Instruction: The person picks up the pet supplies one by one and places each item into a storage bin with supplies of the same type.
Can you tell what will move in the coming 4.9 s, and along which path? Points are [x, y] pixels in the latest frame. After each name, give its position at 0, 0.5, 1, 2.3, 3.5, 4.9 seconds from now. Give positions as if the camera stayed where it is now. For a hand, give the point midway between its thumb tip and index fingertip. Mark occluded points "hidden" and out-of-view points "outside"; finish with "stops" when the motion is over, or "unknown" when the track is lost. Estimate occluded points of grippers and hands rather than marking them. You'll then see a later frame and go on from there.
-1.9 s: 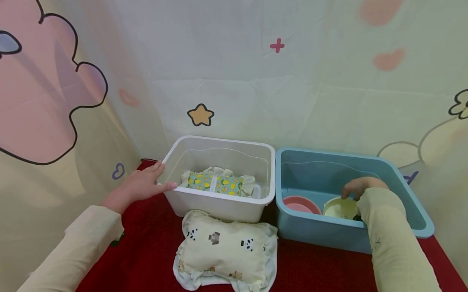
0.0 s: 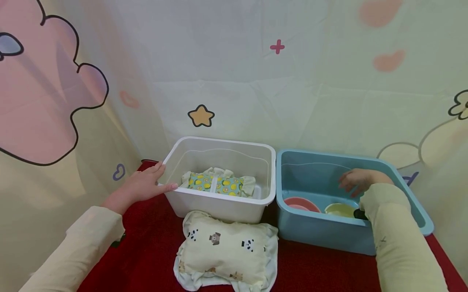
right hand: [334, 181] [337, 174] [340, 169] [335, 170] [331, 172] [326, 181]

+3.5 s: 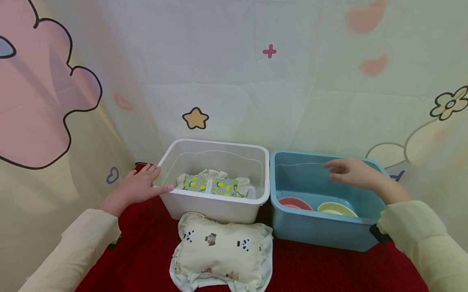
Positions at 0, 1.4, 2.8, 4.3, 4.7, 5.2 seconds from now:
right hand: [322, 172] [318, 180] [305, 192] [288, 207] [283, 212] [275, 218]

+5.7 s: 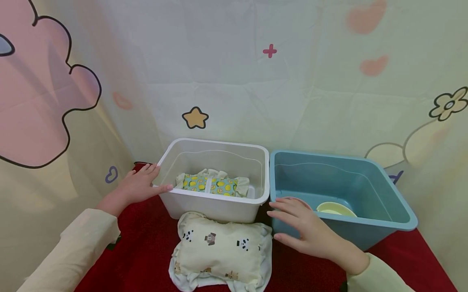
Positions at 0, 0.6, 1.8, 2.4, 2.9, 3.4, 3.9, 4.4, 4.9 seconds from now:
right hand: [270, 221] [261, 228] [250, 238] [246, 238] stops

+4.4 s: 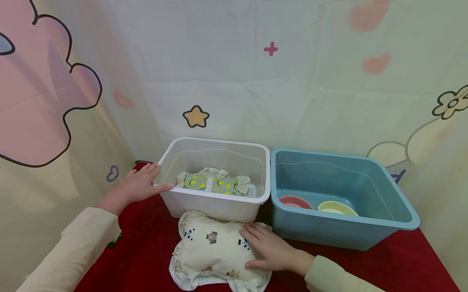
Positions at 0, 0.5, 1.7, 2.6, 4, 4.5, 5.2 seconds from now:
right hand: [243, 240] [242, 240] [239, 246] [241, 249] [239, 239] [239, 239] [241, 236]

